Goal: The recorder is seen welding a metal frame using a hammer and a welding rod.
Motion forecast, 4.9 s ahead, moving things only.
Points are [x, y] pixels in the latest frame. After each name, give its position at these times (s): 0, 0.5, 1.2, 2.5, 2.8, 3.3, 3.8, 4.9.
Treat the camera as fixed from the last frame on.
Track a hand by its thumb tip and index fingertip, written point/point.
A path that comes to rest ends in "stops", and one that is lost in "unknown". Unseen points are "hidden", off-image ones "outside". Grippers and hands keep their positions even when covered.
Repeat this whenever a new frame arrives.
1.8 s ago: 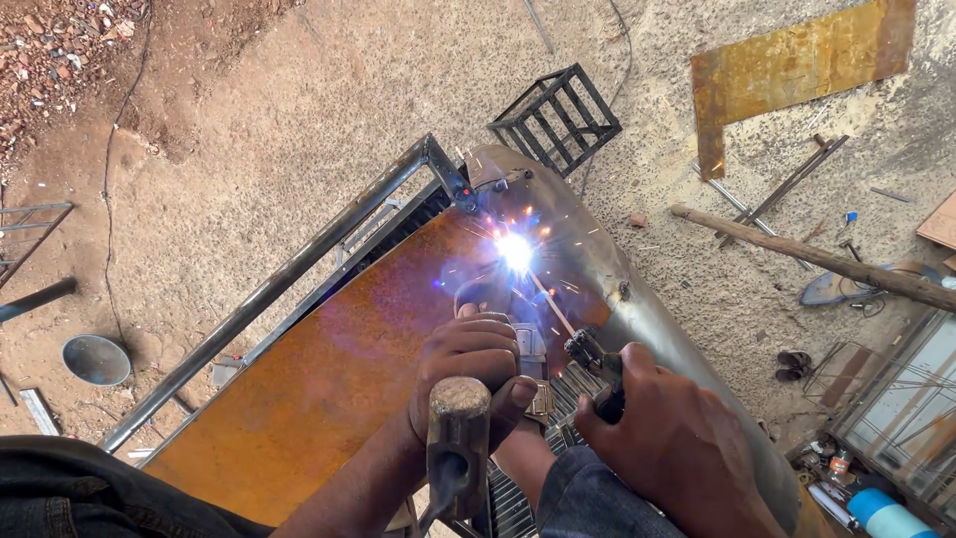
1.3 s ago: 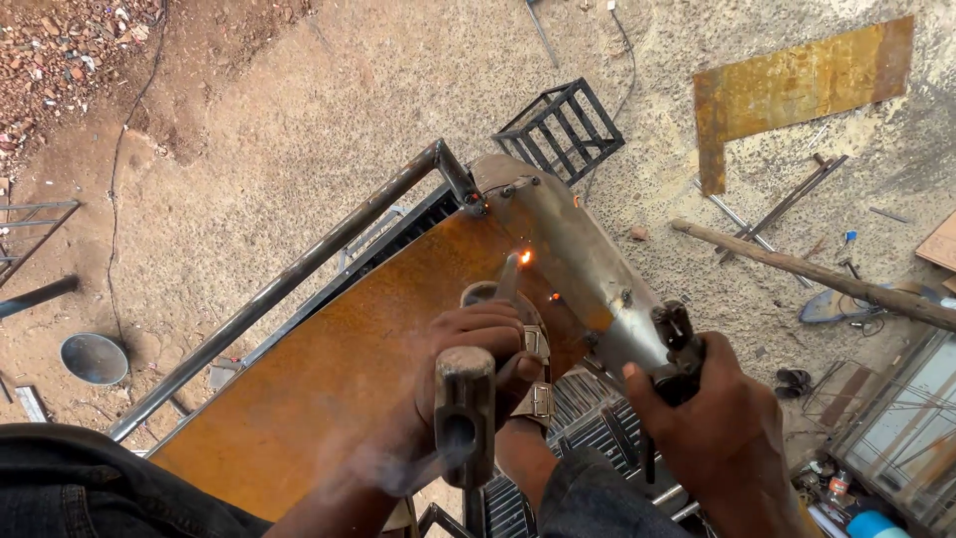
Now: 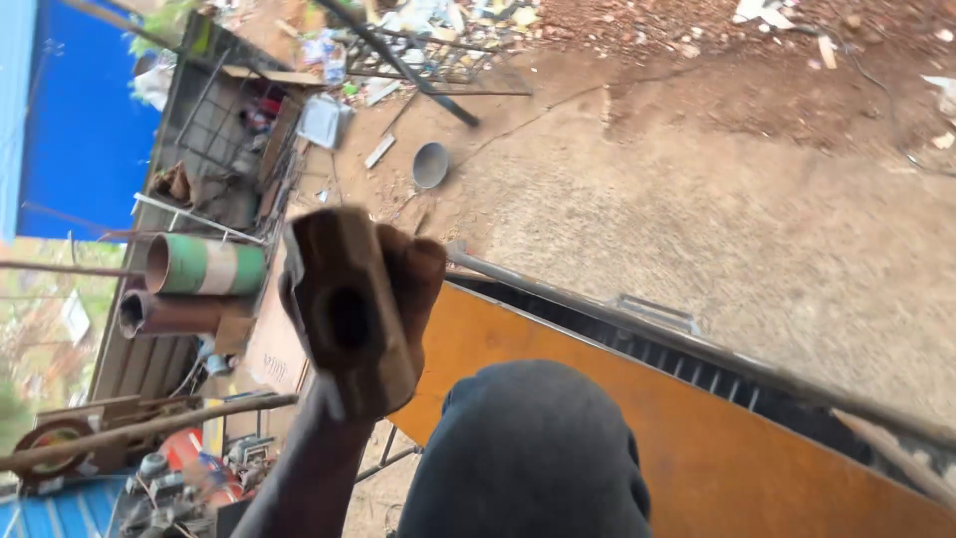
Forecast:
steel hammer with pipe handle: [347, 311] [836, 536] outside outside outside outside outside outside
left hand: [481, 325]/[459, 330] outside outside outside outside outside outside outside

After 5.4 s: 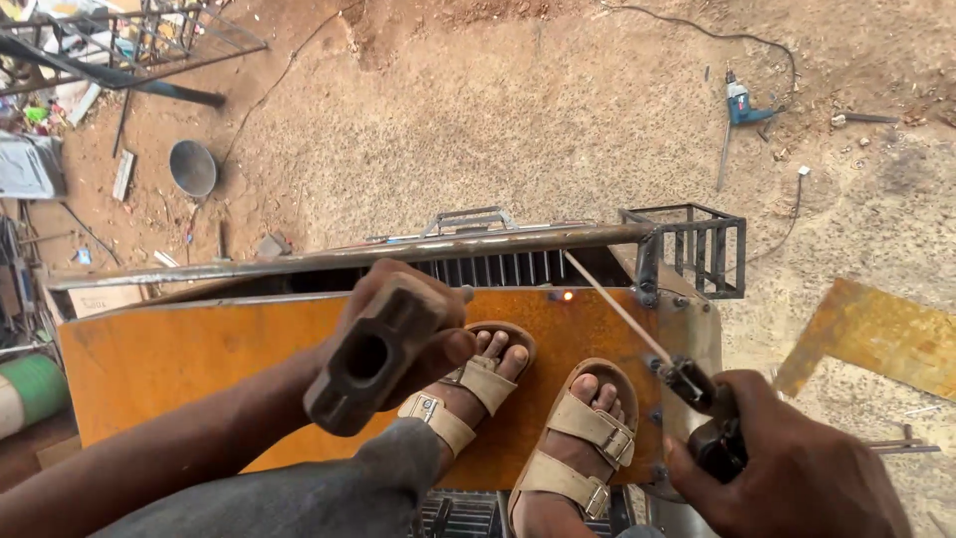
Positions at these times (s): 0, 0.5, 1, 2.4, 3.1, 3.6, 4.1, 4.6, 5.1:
steel hammer with pipe handle: [376, 356] [499, 294] [542, 253] [515, 256] [505, 255] [497, 261] [260, 356] [320, 303] [337, 263]
black electrode holder with welding rod: [705, 407] [637, 406] [586, 393] [571, 393] [566, 388] [706, 384] [631, 378] [539, 370] [450, 378]
left hand: [471, 336]/[437, 358] [563, 303]/[527, 316] [589, 274]/[562, 288] [560, 289]/[542, 273] [558, 276]/[532, 280] [553, 276]/[524, 281] [357, 302]/[343, 319] [365, 285]/[357, 292] [382, 241]/[358, 243]
right hand: [675, 446]/[725, 398] [622, 450]/[662, 405] [580, 435]/[611, 397] [565, 440]/[591, 392] [562, 438]/[593, 393] [689, 430]/[719, 391] [875, 375]/[909, 328] [532, 426]/[574, 379] [442, 419]/[474, 385]

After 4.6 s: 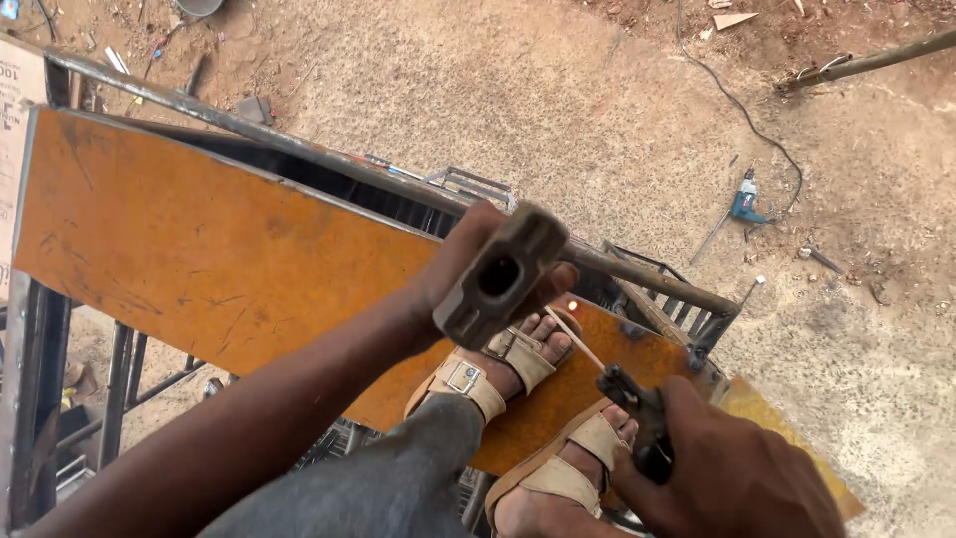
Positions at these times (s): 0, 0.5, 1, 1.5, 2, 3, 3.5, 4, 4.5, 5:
steel hammer with pipe handle: [500, 276] [515, 237] [513, 233] [516, 239] [514, 241] [513, 242] [422, 257] outside [259, 385] [317, 400]
black electrode holder with welding rod: [638, 411] [551, 385] [546, 370] [543, 371] [538, 370] [671, 377] [688, 245] [712, 57] [518, 259] [425, 305]
left hand: [567, 283]/[544, 282] [578, 240]/[548, 228] [575, 246]/[543, 249] [574, 250]/[545, 253] [577, 254]/[548, 259] [574, 259]/[536, 269] [493, 229]/[476, 246] outside [311, 347]/[279, 361] [335, 382]/[346, 348]
right hand: [621, 462]/[668, 432] [534, 422]/[572, 400] [528, 415]/[566, 391] [524, 417]/[566, 390] [523, 413]/[561, 362] [633, 406]/[683, 384] unknown

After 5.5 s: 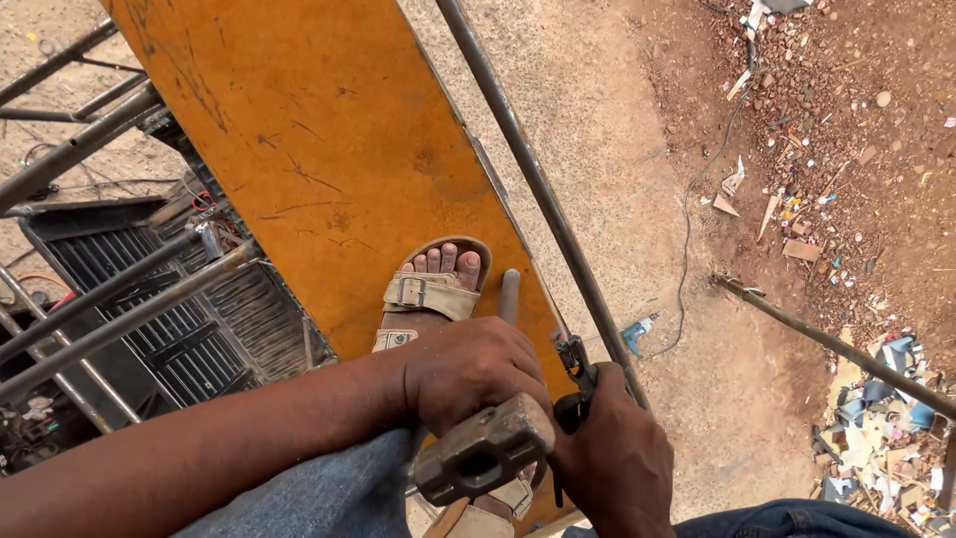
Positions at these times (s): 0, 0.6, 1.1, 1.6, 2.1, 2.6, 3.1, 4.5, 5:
steel hammer with pipe handle: [484, 448] [483, 459] [483, 464] [480, 462] [481, 466] [482, 472] [479, 471] [500, 428] [322, 139]
black electrode holder with welding rod: [577, 380] [571, 381] [568, 378] [567, 378] [631, 388] [572, 378] [563, 375] hidden hidden
left hand: [513, 453]/[542, 426] [508, 466]/[534, 435] [506, 468]/[541, 433] [505, 467]/[536, 433] [509, 470]/[508, 433] [511, 476]/[541, 440] [502, 475]/[517, 435] [521, 451]/[531, 417] [507, 121]/[450, 198]
right hand: [525, 410]/[587, 405] [537, 415]/[586, 394] [526, 416]/[586, 401] [525, 416]/[582, 395] [581, 398]/[643, 401] [524, 415]/[588, 406] [522, 420]/[579, 392] unknown

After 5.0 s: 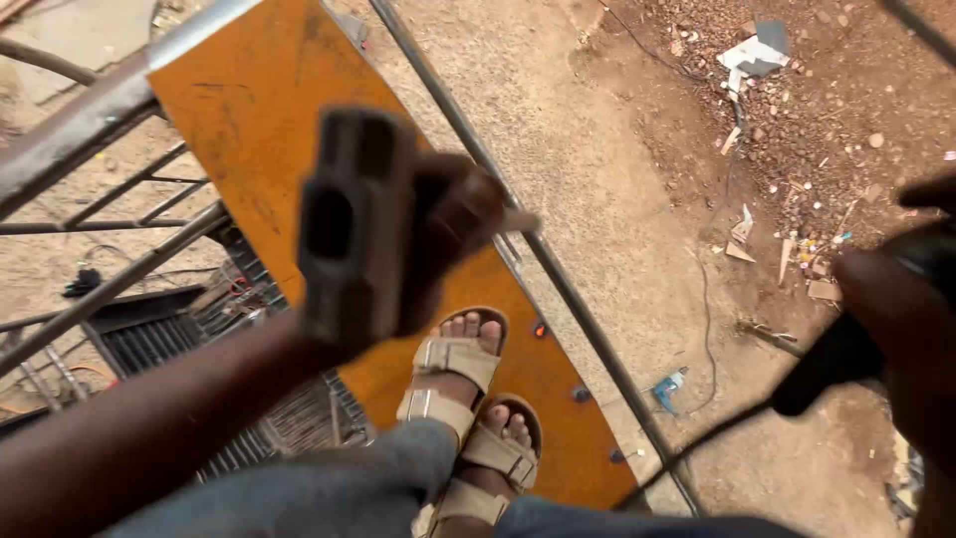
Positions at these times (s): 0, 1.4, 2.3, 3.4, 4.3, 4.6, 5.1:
steel hammer with pipe handle: [358, 224] [428, 379] [433, 383] [437, 388] [429, 388] [435, 371] outside
black electrode holder with welding rod: hidden [529, 324] [524, 328] [527, 322] [629, 313] [693, 304] [851, 279]
left hand: [487, 201]/[452, 259] [454, 382]/[484, 352] [450, 390]/[475, 353] [450, 392]/[489, 351] [447, 393]/[482, 361] [477, 374]/[490, 355] outside/[321, 88]

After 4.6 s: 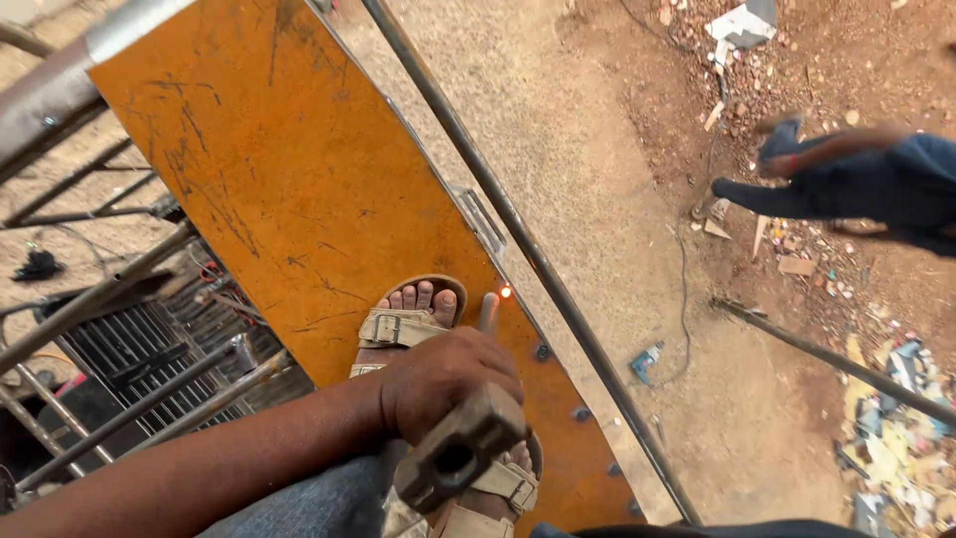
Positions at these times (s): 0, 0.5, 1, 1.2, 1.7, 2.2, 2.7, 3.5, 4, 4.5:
steel hammer with pipe handle: [460, 445] [157, 150] [376, 273] [359, 298] [355, 345] [360, 347] stops
black electrode holder with welding rod: [732, 378] [929, 405] [885, 427] [719, 361] [468, 266] stops
left hand: [507, 450]/[517, 423] [396, 100]/[365, 228] [436, 238]/[431, 232] [435, 267]/[390, 279] [385, 343]/[417, 313] [394, 349]/[418, 315] [387, 341]/[414, 310] [385, 340]/[414, 308] [388, 346]/[414, 308] [388, 350]/[402, 313]
right hand: [789, 163]/[765, 171] [795, 443]/[870, 351] [804, 433]/[822, 380] [641, 391]/[697, 333] [439, 307]/[491, 292] [441, 312]/[494, 295] [445, 311]/[495, 287] [444, 307]/[495, 287] [460, 307]/[494, 287] [469, 304]/[494, 284]

